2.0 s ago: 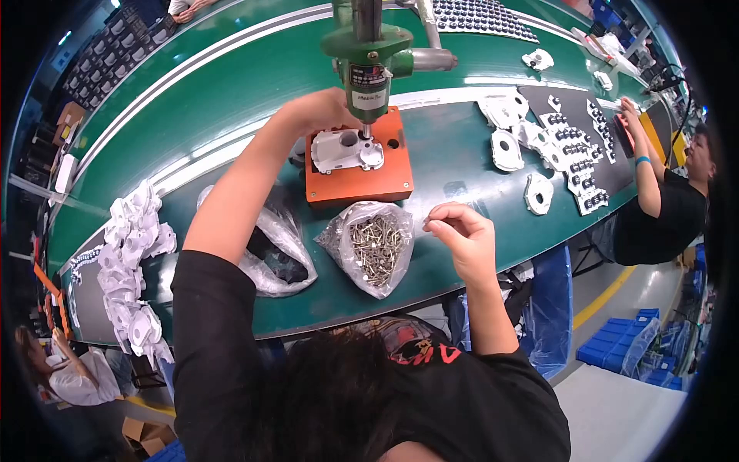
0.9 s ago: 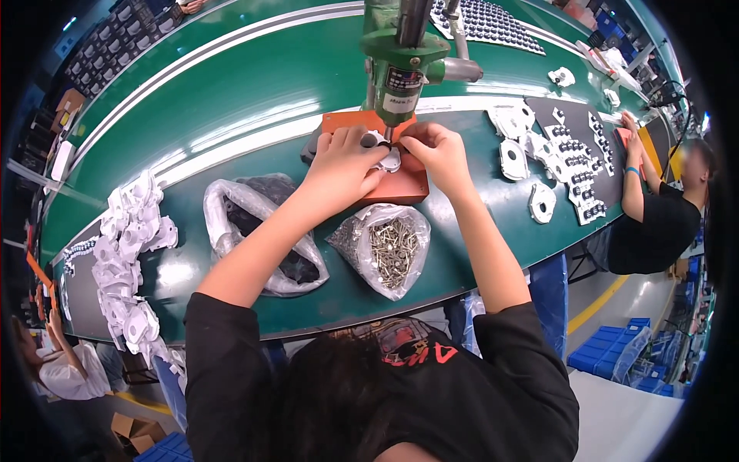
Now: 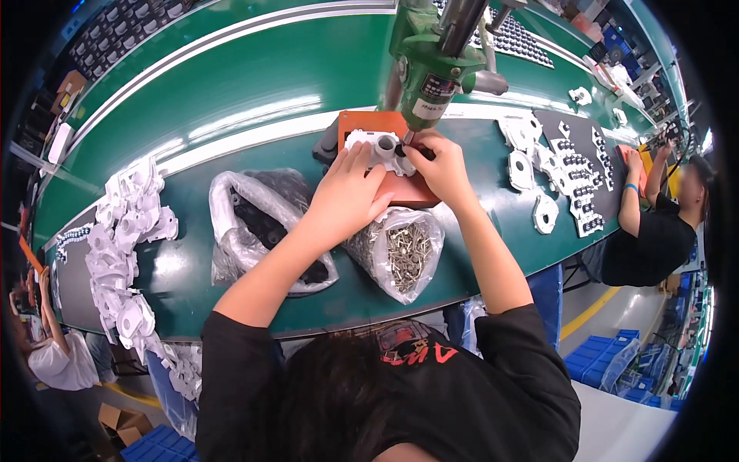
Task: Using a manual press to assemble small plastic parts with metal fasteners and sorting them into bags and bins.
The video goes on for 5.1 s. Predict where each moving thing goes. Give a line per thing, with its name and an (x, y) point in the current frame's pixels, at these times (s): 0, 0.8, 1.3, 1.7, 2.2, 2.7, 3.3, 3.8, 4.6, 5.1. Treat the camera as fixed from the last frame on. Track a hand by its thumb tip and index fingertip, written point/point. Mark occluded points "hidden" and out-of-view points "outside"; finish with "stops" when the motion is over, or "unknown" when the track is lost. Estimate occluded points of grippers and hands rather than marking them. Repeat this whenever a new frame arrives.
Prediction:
white plastic housing assembly: (379, 151) (380, 148) (365, 151) (395, 153) (292, 80) (515, 120) stops
press lever with red knob: (488, 46) (507, 46) (502, 147) (522, 28) (490, 48) stops
white plastic cover plate: (521, 171) (521, 171) (521, 171) (521, 171) (518, 167) (520, 184) (491, 215) (389, 267) (376, 266) (374, 259)
white plastic housing with socket: hidden hidden hidden hidden hidden hidden (118, 215) (377, 261) (360, 259) (361, 254)
left hand: (386, 193)/(377, 165) (390, 191)/(380, 168) (383, 198)/(375, 169) (379, 161)/(375, 133) (346, 99)/(330, 76) (137, 210)/(131, 203) (124, 214)/(119, 204) (361, 262)/(367, 235) (341, 257)/(352, 237) (341, 251)/(346, 225)
right hand: (409, 150)/(408, 140) (519, 15)/(508, 9) (493, 282)/(517, 264) (571, 38)/(539, 6) (507, 151)/(516, 138) (508, 187)/(516, 164) (495, 205)/(485, 176) (394, 254)/(384, 218) (381, 253)/(370, 229) (380, 247)/(371, 235)

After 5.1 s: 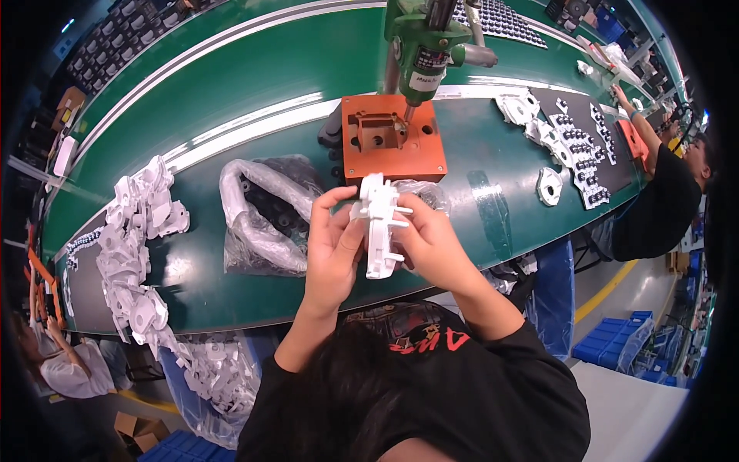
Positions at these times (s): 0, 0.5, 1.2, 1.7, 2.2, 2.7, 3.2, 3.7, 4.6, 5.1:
white plastic cover plate: (385, 228) (390, 205) hidden hidden hidden hidden hidden hidden hidden hidden
white plastic housing with socket: (372, 222) (391, 185) (389, 128) stops
small black round cap: hidden hidden hidden hidden hidden hidden (373, 101) (384, 111) (402, 128) (404, 129)
small metal pin: hidden hidden hidden hidden hidden (405, 214) (408, 209) (405, 218) (438, 161) (407, 126)
left hand: (352, 217)/(356, 195) (365, 209)/(361, 194) (382, 143)/(381, 140) (298, 159)/(297, 147) (285, 226)/(281, 218) (309, 183)/(304, 178) (371, 94)/(364, 98) (399, 111)/(394, 109) (385, 156)/(376, 132) (393, 178)/(389, 142)
right hand: (390, 215)/(380, 206) (398, 216)/(408, 203) (409, 211)/(414, 201) (400, 221)/(403, 209) (401, 226)/(404, 218) (413, 214)/(419, 213) (416, 213)/(416, 208) (421, 225)/(412, 219) (444, 164)/(439, 156) (408, 125)/(408, 121)

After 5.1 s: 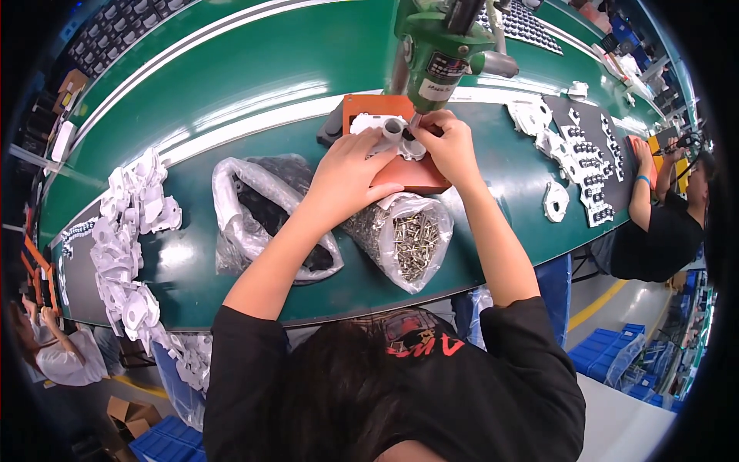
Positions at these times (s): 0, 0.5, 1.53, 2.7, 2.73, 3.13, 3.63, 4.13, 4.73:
press lever with red knob: (498, 29) (498, 29) (511, 116) outside outside outside hidden hidden hidden
white plastic housing with socket: (387, 134) (382, 134) (375, 136) (364, 90) (343, 81) (320, 92) stops
white plastic cover plate: (555, 201) (555, 201) (555, 201) (539, 205) (536, 204) (507, 210) (490, 196) (492, 200) (375, 268)
white plastic housing with socket: hidden hidden hidden (133, 313) (133, 313) (133, 313) (145, 304) (139, 294) (294, 277)
left hand: (394, 186)/(392, 147) (400, 184)/(395, 148) (401, 172)/(400, 150) (369, 105)/(361, 89) (356, 97)/(345, 83) (204, 172)/(175, 154) (130, 305)/(129, 311) (117, 294)/(116, 295) (262, 261)/(269, 255)
right hand: (414, 129)/(414, 125) (421, 157)/(417, 135) (562, 201)/(567, 181) (527, 213)/(543, 198) (524, 213)/(540, 197) (501, 217)/(520, 195) (484, 204)/(504, 174) (487, 207)/(507, 179) (378, 299)/(376, 244)

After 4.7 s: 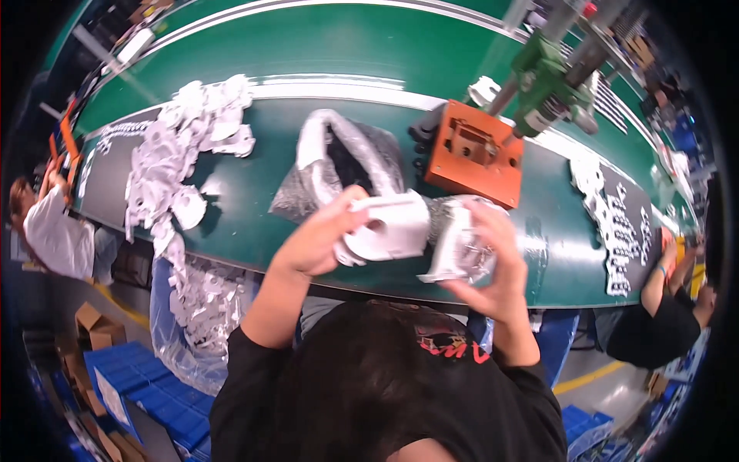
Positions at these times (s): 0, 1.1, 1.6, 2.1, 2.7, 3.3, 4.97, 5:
white plastic cover plate: (457, 245) (470, 243) (477, 250) hidden hidden hidden hidden hidden
white plastic housing with socket: (387, 226) (460, 241) (469, 259) (482, 262) (492, 147) (485, 149) stops
left hand: (352, 205)/(358, 203) (445, 272)/(464, 251) (448, 285)/(469, 260) (465, 286)/(478, 269) (478, 160)/(478, 154) (428, 154)/(428, 136) (452, 109)/(446, 110) (461, 105)/(456, 106)
right hand: (443, 277)/(472, 222) (481, 237)/(478, 206) (494, 231)/(464, 216) (490, 233)/(462, 227) (515, 265)/(495, 258) (482, 248)/(488, 230) (481, 239)/(485, 233) (481, 239)/(483, 233)

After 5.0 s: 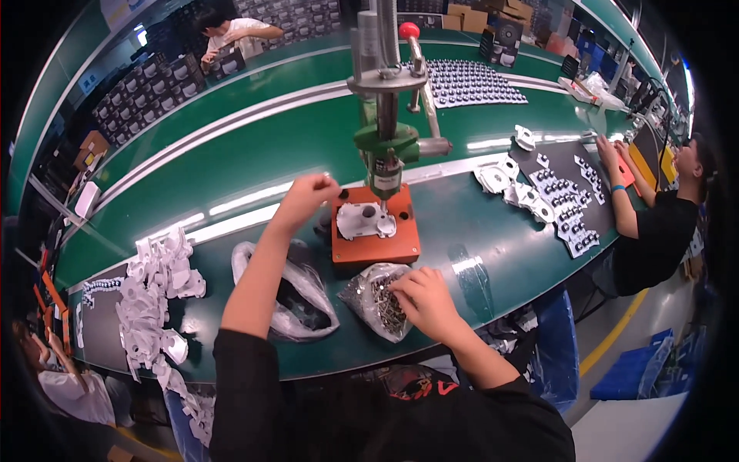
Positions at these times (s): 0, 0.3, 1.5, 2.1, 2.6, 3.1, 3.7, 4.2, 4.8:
press lever with red knob: (424, 88) (424, 88) (424, 88) (424, 88) (424, 88) (424, 88) (429, 76) (451, 202) (426, 91)
white plastic housing with socket: (365, 221) (365, 221) (368, 217) (363, 213) (360, 214) (357, 215) (348, 218) (342, 219) (378, 219)
small black round cap: (343, 194) (377, 204) (386, 218) (388, 215) hidden hidden hidden hidden hidden
small metal pin: (389, 288) (403, 288) (391, 210) (391, 209) hidden hidden hidden hidden hidden
left hand: (337, 193)/(335, 196) (374, 196)/(372, 197) (372, 240)/(366, 216) (381, 256)/(368, 223) (382, 260)/(372, 225) (385, 260)/(374, 226) (382, 257)/(374, 225) (378, 259)/(370, 223) (350, 220)/(350, 207)
right hand: (399, 294)/(397, 288) (407, 293)/(407, 284) (392, 210)/(392, 206) (394, 210)/(396, 207) (400, 231)/(392, 217) (403, 236)/(393, 217) (462, 57)/(448, 55) (438, 277)/(455, 257) (464, 105)/(454, 101)

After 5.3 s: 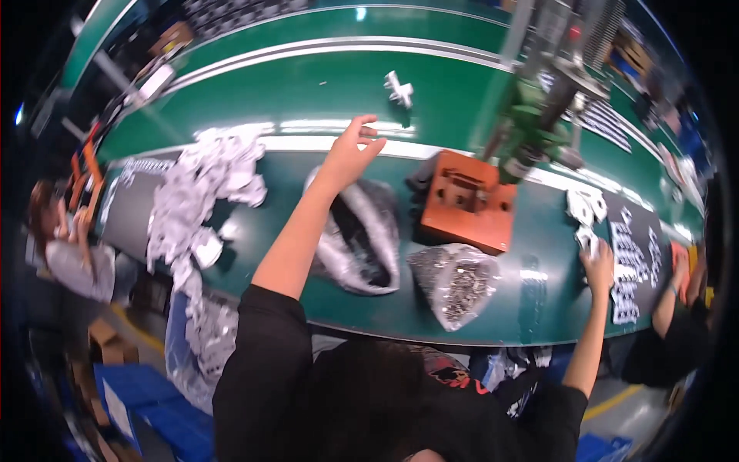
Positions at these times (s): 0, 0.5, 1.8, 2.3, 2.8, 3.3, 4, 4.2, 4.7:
white plastic cover plate: (588, 241) (577, 276) (419, 285) (420, 288) (419, 298) (414, 270) hidden hidden hidden
white plastic housing with socket: (207, 247) (206, 243) (404, 293) (395, 289) (399, 298) (416, 261) (467, 189) (473, 194) (472, 195)
left hand: (384, 141)/(371, 118) (214, 235)/(186, 236) (402, 224)/(432, 241) (405, 234)/(432, 250) (409, 233)/(446, 260) (411, 259)/(419, 245) (457, 206)/(465, 196) (462, 210)/(467, 203) (422, 226)/(427, 211)
right hand: (585, 256)/(604, 243) (578, 295)/(594, 257) (423, 282)/(412, 264) (417, 325)/(415, 286) (418, 331)/(417, 295) (443, 313)/(473, 250) (458, 298)/(461, 278) (456, 299)/(460, 277) (458, 290)/(459, 277)

